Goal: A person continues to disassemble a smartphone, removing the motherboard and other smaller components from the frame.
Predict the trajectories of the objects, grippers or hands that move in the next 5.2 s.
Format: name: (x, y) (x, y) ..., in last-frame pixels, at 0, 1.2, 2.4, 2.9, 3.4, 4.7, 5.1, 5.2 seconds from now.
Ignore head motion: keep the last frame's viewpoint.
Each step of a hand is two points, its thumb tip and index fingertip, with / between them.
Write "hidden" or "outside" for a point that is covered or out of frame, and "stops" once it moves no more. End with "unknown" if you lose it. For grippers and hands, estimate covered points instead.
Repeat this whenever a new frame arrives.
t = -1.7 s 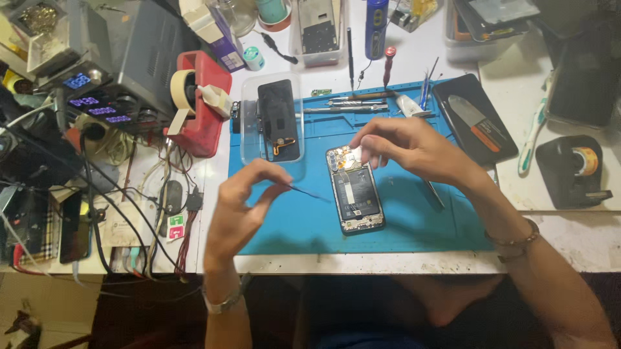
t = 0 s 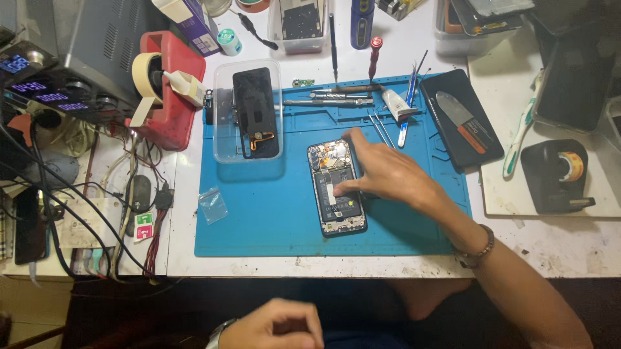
opened smartphone frame with battery: (337, 188) (331, 135) (337, 143) (347, 148) (349, 150) (355, 152) (356, 154) (347, 148)
left hand: (317, 347)/outside (330, 142)/(332, 122) (334, 160)/(331, 138) (342, 167)/(339, 143) (343, 168)/(341, 143) (344, 168)/(346, 138) (343, 168)/(347, 140) (334, 160)/(339, 133)
right hand: (334, 200)/(348, 155) (338, 146)/(330, 122) (336, 142)/(332, 122) (343, 139)/(340, 120) (345, 141)/(341, 127) (348, 141)/(346, 127) (347, 140)/(347, 125) (341, 144)/(340, 125)

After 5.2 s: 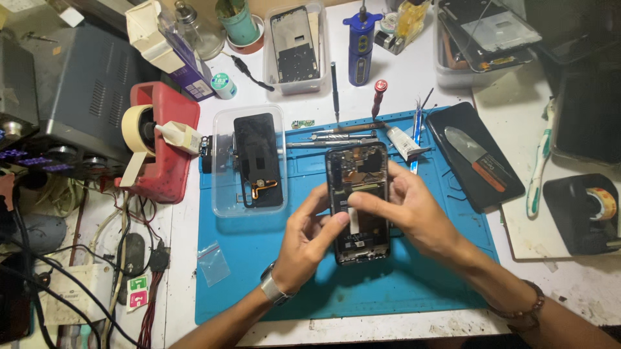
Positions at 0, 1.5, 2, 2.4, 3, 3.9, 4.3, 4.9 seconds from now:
opened smartphone frame with battery: (359, 204) (354, 201) (330, 213) (329, 210) (337, 222) (332, 222) (332, 224) (335, 227)
black motherboard cover plate: (390, 225) (390, 225) (384, 215) (386, 224) (339, 187) (333, 191) stops
left hand: (346, 219)/(348, 186) (343, 218)/(343, 188) (305, 194)/(299, 179) (299, 194)/(298, 178) (302, 200)/(312, 176) (325, 205)/(334, 190) (321, 203)/(334, 184) (312, 199)/(330, 200)
right hand: (353, 202)/(349, 177) (369, 181)/(376, 185) (382, 234)/(380, 205) (379, 239)/(386, 214) (368, 188)/(365, 174) (347, 220)/(341, 188) (352, 214)/(341, 184) (352, 224)/(343, 195)

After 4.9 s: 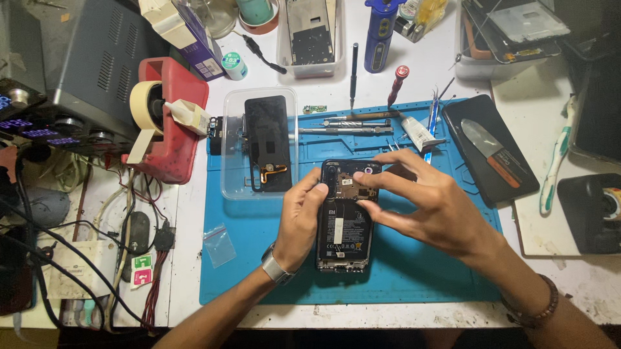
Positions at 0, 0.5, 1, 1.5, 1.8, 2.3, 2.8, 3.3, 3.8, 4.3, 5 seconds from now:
opened smartphone frame with battery: (347, 216) (351, 231) (346, 237) (344, 246) (343, 251) (345, 246) (355, 228) (349, 226) (366, 224) (376, 240) (357, 228)
black motherboard cover plate: (351, 181) (350, 195) (347, 201) (348, 205) (346, 208) (348, 203) (360, 184) (354, 186) (366, 181) (369, 199) (357, 188)
left hand: (325, 186)/(344, 188) (325, 184)/(340, 199) (338, 189)/(338, 203) (338, 190)/(341, 207) (341, 193)/(344, 209) (341, 190)/(344, 208) (360, 208)/(365, 179) (353, 204)/(356, 174) (341, 196)/(354, 176) (341, 207)/(355, 193) (361, 209)/(367, 186)
right hand: (366, 213)/(359, 183) (369, 222)/(358, 201) (361, 225)/(357, 202) (384, 177)/(369, 198) (359, 199)/(350, 229) (357, 214)/(356, 228) (372, 194)/(362, 209) (361, 200)/(362, 212) (371, 199)/(373, 205) (381, 217)/(379, 223) (367, 207)/(367, 219)

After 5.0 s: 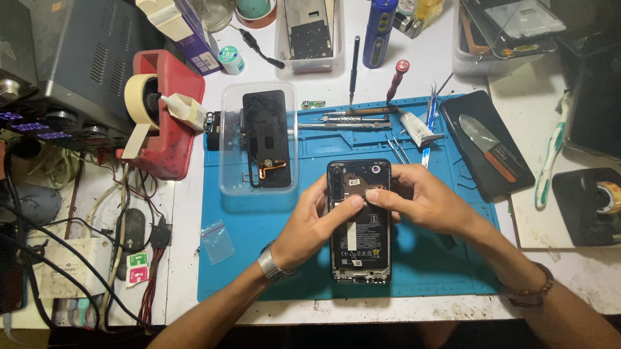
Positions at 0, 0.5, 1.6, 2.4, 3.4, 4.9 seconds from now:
opened smartphone frame with battery: (359, 222) (356, 228) (361, 230) (354, 218) (356, 206) (355, 214)
black motherboard cover plate: (359, 182) (357, 185) hidden (358, 183) (357, 168) (359, 177)
black display panel with orange flex: (267, 139) (267, 139) (254, 149) (229, 103) (474, 115) (395, 227)
left hand: (364, 203)/(369, 180) (361, 205)/(363, 188) (362, 194)/(365, 199) (356, 198)/(365, 191) (353, 196)/(360, 179) (359, 204)/(364, 179)
right hand: (369, 202)/(368, 214) (372, 190)/(377, 218) (244, 131)/(250, 92) (231, 95)/(237, 77) (497, 130)/(539, 113) (364, 202)/(365, 167)

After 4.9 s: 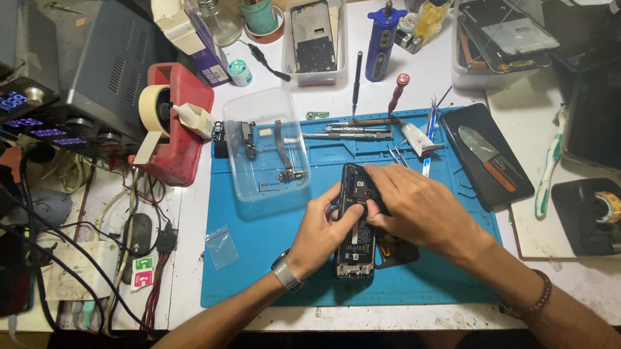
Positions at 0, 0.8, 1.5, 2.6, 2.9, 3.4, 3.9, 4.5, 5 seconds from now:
opened smartphone frame with battery: (356, 222) (363, 231) (356, 231) (357, 235) (355, 235) (360, 218) (364, 211) (381, 215) (375, 207)
black motherboard cover plate: (360, 185) (369, 190) (404, 156) (382, 183) stops
black flex cable with small circuit board: (283, 152) (283, 152) (283, 152) hidden hidden (311, 124) (388, 183) (416, 194) (386, 199)
left hand: (360, 212)/(365, 188) (370, 223)/(377, 200) (357, 199)/(366, 185) (345, 205)/(358, 187) (349, 198)/(366, 195) (346, 197)/(354, 178) (341, 191)/(341, 195) (356, 219)/(362, 186) (348, 199)/(356, 184)
right hand: (365, 210)/(366, 176) (379, 197)/(376, 183) (403, 171)/(401, 146) (271, 150)/(267, 143) (270, 142)/(260, 127) (292, 113)/(289, 97) (400, 196)/(391, 192) (411, 206)/(405, 194) (400, 209)/(392, 202)

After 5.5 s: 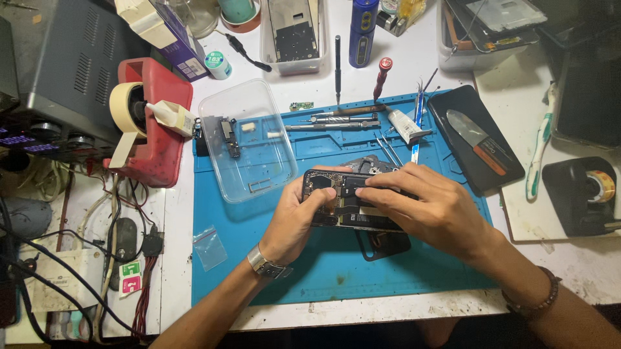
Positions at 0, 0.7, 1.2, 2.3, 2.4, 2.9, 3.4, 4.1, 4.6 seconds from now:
black flex cable with small circuit board: (361, 189) (374, 202) (370, 198) (356, 185) (355, 185) (370, 193) stops
right hand: (375, 204)/(362, 195) (361, 213)/(357, 198) (354, 210)/(354, 198) (376, 206)/(362, 190) (374, 207)/(358, 191) (372, 213)/(362, 194) (382, 198)/(348, 197) (386, 193)/(344, 194) (376, 198)/(343, 193)

